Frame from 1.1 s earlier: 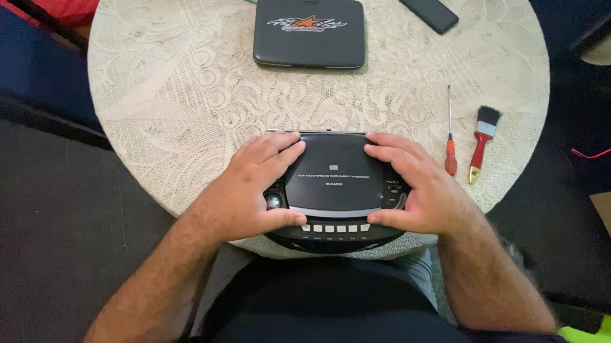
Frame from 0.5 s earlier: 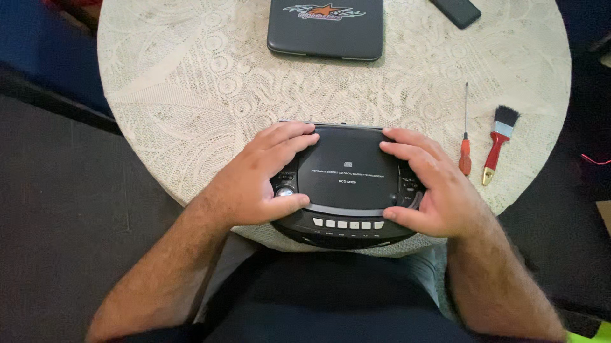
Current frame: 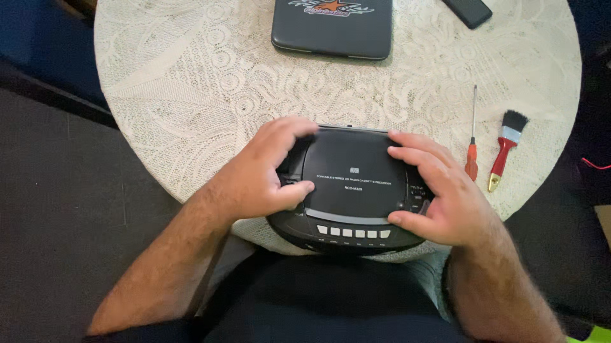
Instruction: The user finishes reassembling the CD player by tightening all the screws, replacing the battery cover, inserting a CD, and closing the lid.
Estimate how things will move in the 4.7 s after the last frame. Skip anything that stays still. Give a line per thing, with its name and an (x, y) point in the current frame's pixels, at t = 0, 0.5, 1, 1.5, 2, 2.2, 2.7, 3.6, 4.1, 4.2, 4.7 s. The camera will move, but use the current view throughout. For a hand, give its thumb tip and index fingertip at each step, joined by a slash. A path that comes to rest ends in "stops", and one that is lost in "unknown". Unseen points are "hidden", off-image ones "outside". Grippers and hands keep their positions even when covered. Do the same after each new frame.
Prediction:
black CD player lid: (354, 178) (354, 178) (354, 178) (355, 177) (357, 175) (359, 170) (367, 156) (369, 164) (354, 180) stops
left hand: (309, 185)/(314, 129) (310, 187)/(317, 131) (312, 184)/(317, 132) (316, 187)/(317, 133) (317, 185)/(318, 134) (306, 186)/(318, 135) (307, 145)/(319, 137) (306, 158)/(323, 137) (321, 213)/(314, 131) (319, 213)/(315, 134) (332, 230)/(316, 132)
right hand: (388, 216)/(391, 151) (386, 219)/(389, 150) (404, 206)/(390, 154) (409, 201)/(392, 177) (416, 201)/(398, 182) (424, 191)/(398, 168) (420, 170)/(406, 148) (398, 163)/(389, 146) (407, 231)/(391, 163) (395, 230)/(388, 160) (384, 241)/(381, 149)

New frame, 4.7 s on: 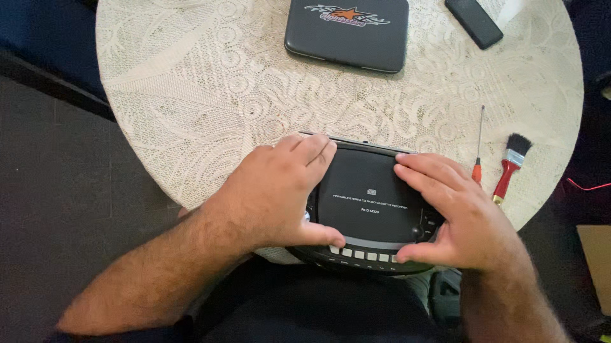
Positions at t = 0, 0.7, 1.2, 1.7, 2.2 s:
left hand: (342, 247)/(331, 146) (335, 240)/(329, 142) (326, 243)/(335, 149) (322, 241)/(335, 148) (320, 244)/(339, 151)
right hand: (394, 262)/(397, 169) (406, 229)/(416, 171) (416, 236)/(415, 167) (410, 226)/(411, 164) (413, 226)/(412, 196)

